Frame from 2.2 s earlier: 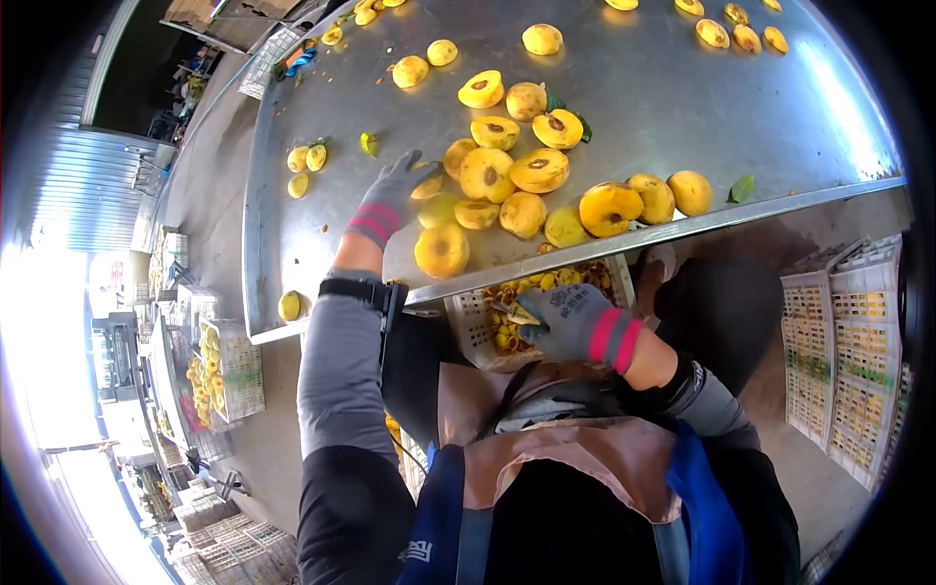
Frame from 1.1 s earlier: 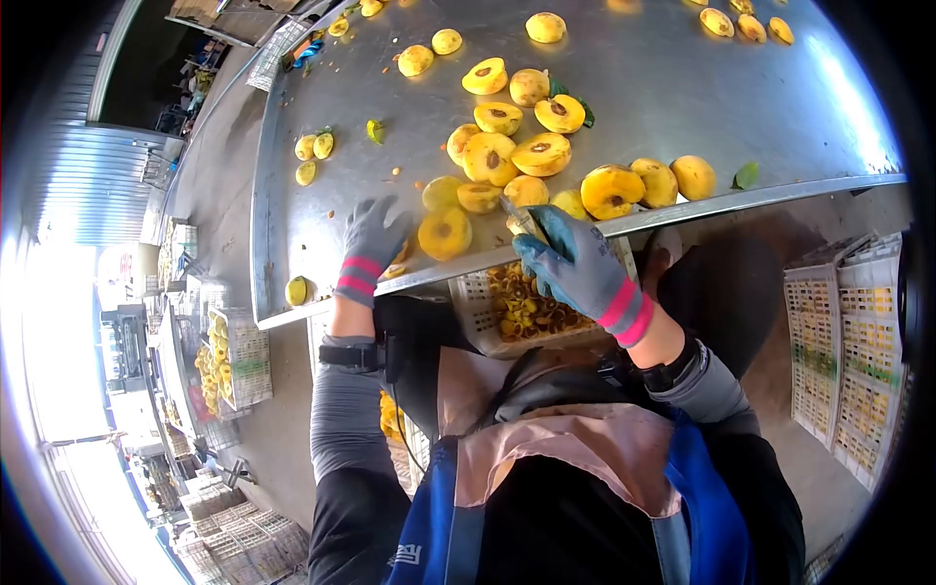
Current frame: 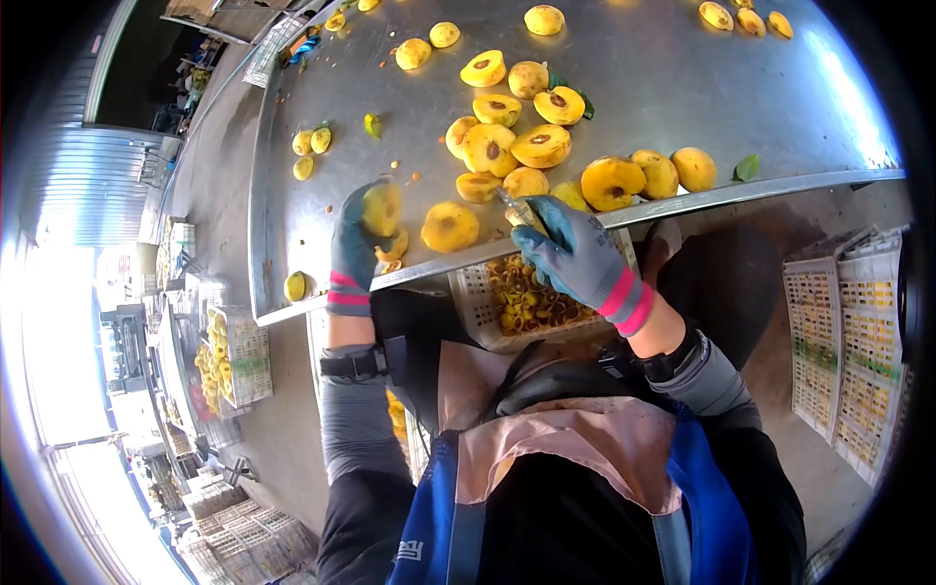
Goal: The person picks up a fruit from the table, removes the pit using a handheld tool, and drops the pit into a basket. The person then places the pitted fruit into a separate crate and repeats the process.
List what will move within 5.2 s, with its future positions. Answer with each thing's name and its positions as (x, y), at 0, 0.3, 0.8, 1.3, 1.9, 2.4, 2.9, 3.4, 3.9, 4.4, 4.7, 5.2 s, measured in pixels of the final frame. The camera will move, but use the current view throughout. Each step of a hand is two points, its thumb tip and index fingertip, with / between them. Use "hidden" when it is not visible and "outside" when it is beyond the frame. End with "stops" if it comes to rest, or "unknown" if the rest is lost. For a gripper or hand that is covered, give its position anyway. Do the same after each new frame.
wooden-handled pitting tool: (518, 212) (519, 220) (549, 221) (636, 159) (575, 163) (591, 139) (552, 220) (561, 213) (502, 251) (509, 248) (489, 259) (504, 256)
yellow peach half: (449, 227) (458, 221) (380, 223) stops
greenish-yellow peach half: (382, 208) (346, 216) stops
yellow peach half: (693, 168) (693, 168) (693, 168) (693, 168) (629, 161) (539, 160) (506, 227) (487, 248) (464, 249) (465, 254) (454, 256) (474, 253)
large yellow peach half: (611, 183) (611, 183) (611, 183) (611, 183) (549, 170) (453, 189) stops
orange-yellow peach half: (528, 79) (528, 79) (528, 79) (533, 82) (458, 134) stops
left hand: (366, 201)/(385, 188) (467, 236)/(440, 196) (410, 201)/(390, 179) (545, 98)/(542, 69) (531, 208)/(545, 166) (470, 215)/(465, 180) (502, 254)/(470, 214) (492, 263)/(495, 226) (482, 246)/(446, 209) (440, 247)/(450, 221) (413, 254)/(440, 219) (485, 252)/(463, 224)
right hand: (516, 241)/(523, 214) (519, 244)/(530, 215) (544, 246)/(550, 210) (623, 175)/(641, 153) (594, 169)/(592, 153) (567, 161)/(551, 154) (523, 241)/(512, 200) (527, 242)/(532, 196) (499, 275)/(509, 248) (521, 268)/(513, 240) (506, 280)/(497, 242) (504, 281)/(503, 242)

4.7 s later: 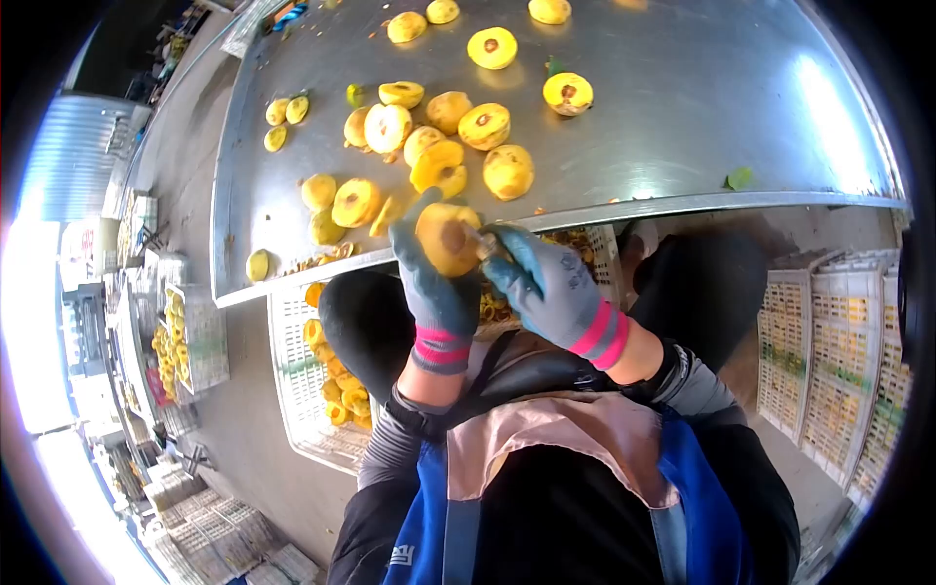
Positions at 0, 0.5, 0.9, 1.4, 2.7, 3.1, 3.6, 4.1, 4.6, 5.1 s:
wooden-handled pitting tool: (486, 244) (504, 242) (497, 262) (490, 269) (527, 286) (569, 218) (533, 217) (522, 226) (518, 234) (508, 249)
yellow peach half: (448, 238) (472, 236) (469, 250) (480, 245) hidden hidden hidden hidden hidden hidden
yellow peach half: (507, 171) (507, 171) (507, 171) (507, 171) (507, 171) (496, 163) (483, 213) (485, 217) (484, 222) (484, 237)
left hand: (403, 233)/(433, 197) (482, 236)/(462, 203) (483, 250)/(466, 216) (455, 234)/(459, 215) (377, 236)/(355, 203) (500, 151)/(503, 132) (507, 211)/(484, 163) (468, 205)/(476, 167) (494, 213)/(482, 177) (483, 204)/(503, 197)
right hand: (503, 268)/(496, 226) (501, 269)/(504, 226) (503, 286)/(508, 255) (501, 292)/(504, 262) (536, 301)/(541, 273) (563, 249)/(575, 212) (530, 244)/(541, 210) (523, 261)/(533, 216) (519, 267)/(530, 222) (512, 280)/(519, 247)

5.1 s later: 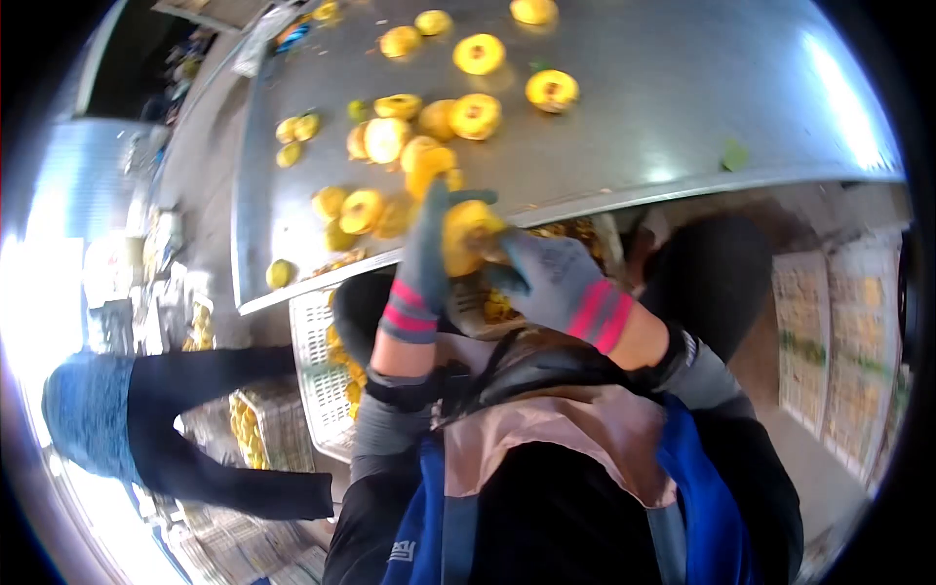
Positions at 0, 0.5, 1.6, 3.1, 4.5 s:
wooden-handled pitting tool: (490, 246) (483, 267) (498, 267) (556, 190) (512, 216)
yellow peach half: (551, 91) (551, 91) (551, 91) (555, 114) (478, 203)
left hand: (461, 205)/(483, 197) (446, 237)/(437, 214) (482, 235)/(484, 213) (559, 120)/(564, 91) (451, 212)/(456, 170)
right hand: (496, 275)/(500, 243) (482, 292)/(478, 261) (504, 278)/(502, 287) (557, 211)/(564, 175) (503, 242)/(513, 211)

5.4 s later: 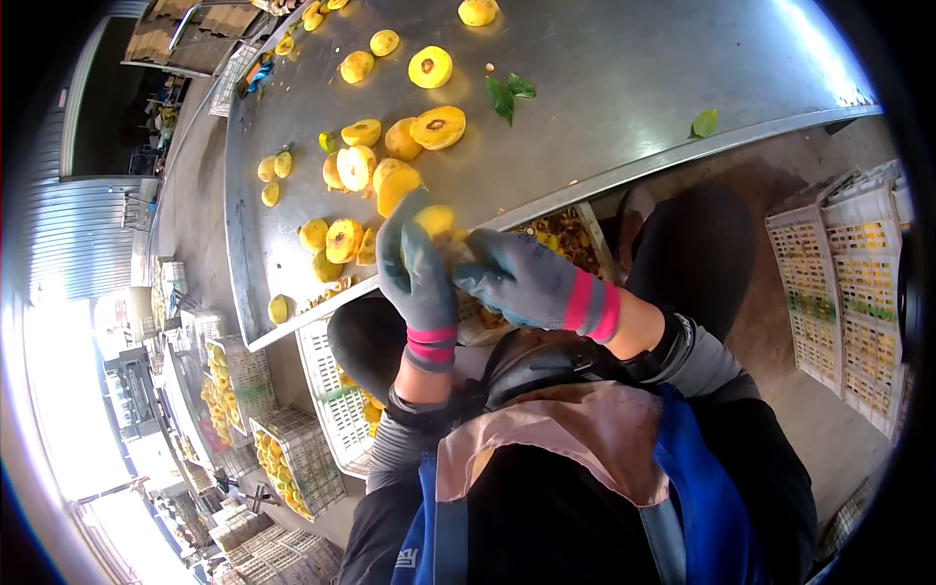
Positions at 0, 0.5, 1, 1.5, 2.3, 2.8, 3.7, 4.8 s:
wooden-handled pitting tool: (458, 254) (462, 254) (471, 268) (455, 311) (489, 295) (491, 284) (450, 231) (443, 252)
yellow peach half: (433, 228) (434, 229) (455, 252) (437, 310) (319, 365) hidden hidden hidden
left hand: (410, 232)/(411, 198) (432, 224)/(427, 202) (448, 239)/(450, 213) (427, 284)/(438, 263) (312, 348)/(304, 332) (419, 242)/(397, 217) (385, 251)/(390, 195) (392, 265)/(388, 218)
right hand: (459, 282)/(464, 260) (469, 276)/(477, 256) (481, 277)/(475, 267) (462, 321)/(462, 320) (500, 316)/(503, 299) (493, 303)/(500, 279) (451, 253)/(449, 219) (452, 274)/(450, 242)

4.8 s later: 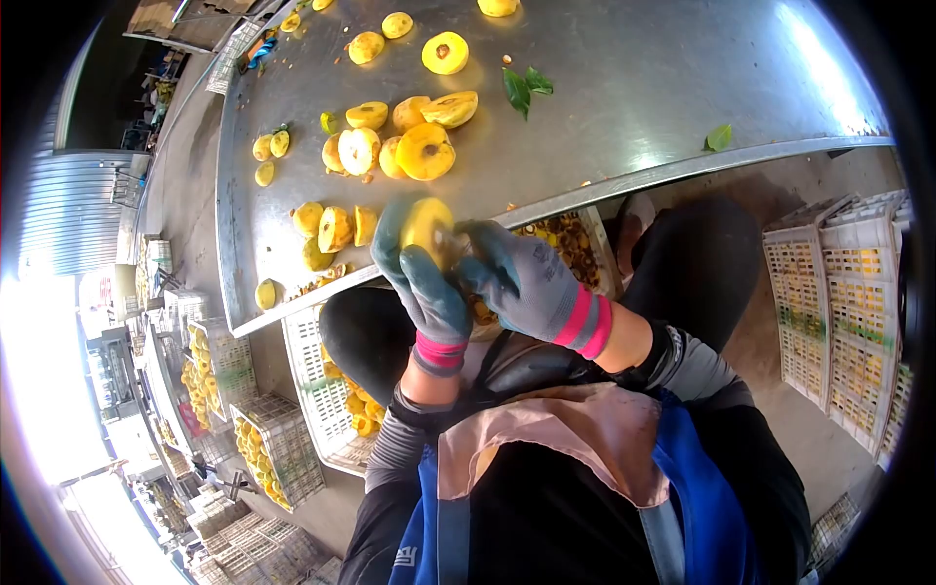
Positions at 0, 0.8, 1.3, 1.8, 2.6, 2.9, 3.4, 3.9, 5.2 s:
wooden-handled pitting tool: (458, 246) (467, 267) (473, 278) (496, 285) (456, 247) (459, 225) (475, 224) (490, 233) (469, 255)
greenish-yellow peach half: (427, 231) (447, 242) (469, 253) (291, 357) hidden hidden hidden hidden hidden
yellow peach half: (392, 156) (392, 156) (392, 156) (392, 156) (386, 198) (412, 217) (420, 237) (454, 250) (438, 248)
left hand: (405, 256)/(402, 205) (437, 242)/(434, 213) (439, 246)/(468, 224) (281, 338)/(283, 330) (399, 211)/(380, 175) (440, 227)/(392, 184) (422, 244)/(407, 192) (460, 251)/(445, 206) (452, 238)/(431, 208)
right hand: (465, 269)/(466, 236) (480, 275)/(476, 260) (483, 284)/(476, 269) (497, 297)/(497, 270) (453, 268)/(455, 232) (456, 253)/(468, 215) (463, 260)/(472, 202) (471, 258)/(481, 218) (470, 284)/(473, 243)

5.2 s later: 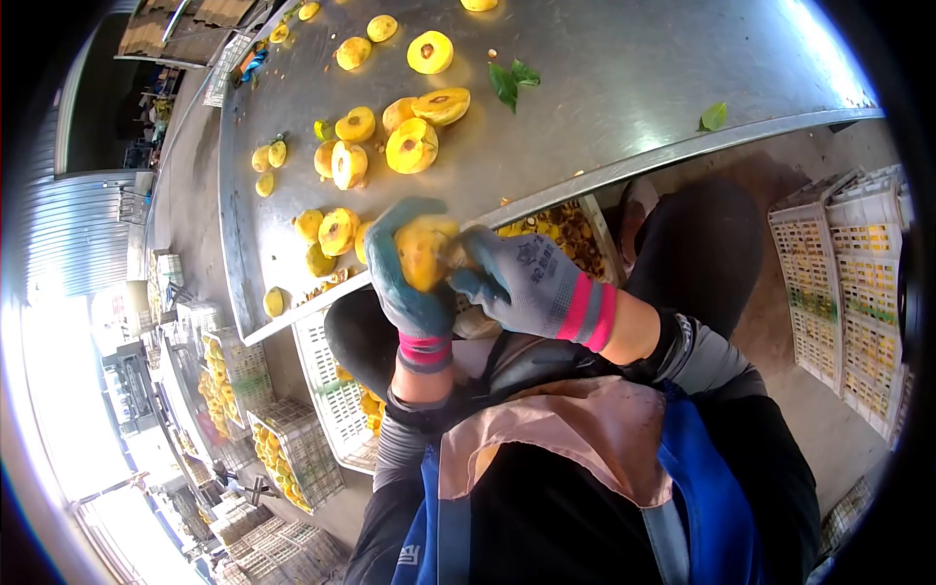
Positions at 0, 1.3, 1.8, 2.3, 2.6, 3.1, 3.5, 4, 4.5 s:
wooden-handled pitting tool: (456, 254) (450, 264) (457, 270) (460, 271) (462, 253) (462, 258) (462, 262) (462, 267) (430, 248)
yellow peach half: (363, 243) (363, 243) (363, 243) (363, 243) (363, 243) (363, 243) (363, 243) (381, 238) (390, 248)
yellow peach half: (426, 250) (431, 246) (436, 256) (434, 249) (378, 297) (313, 384) hidden hidden hidden
left hand: (440, 239)/(416, 210) (418, 231)/(424, 213) (444, 241)/(437, 217) (385, 229)/(419, 211) (362, 282)/(371, 255) (282, 370)/(305, 362) (349, 365)/(343, 364) (382, 244)/(374, 216) (402, 236)/(381, 207)
right hand: (459, 283)/(460, 243) (443, 284)/(442, 263) (455, 288)/(458, 282) (468, 291)/(467, 262) (469, 283)/(476, 249) (527, 291)/(536, 278) (513, 295)/(524, 283) (466, 281)/(472, 262) (443, 267)/(434, 238)

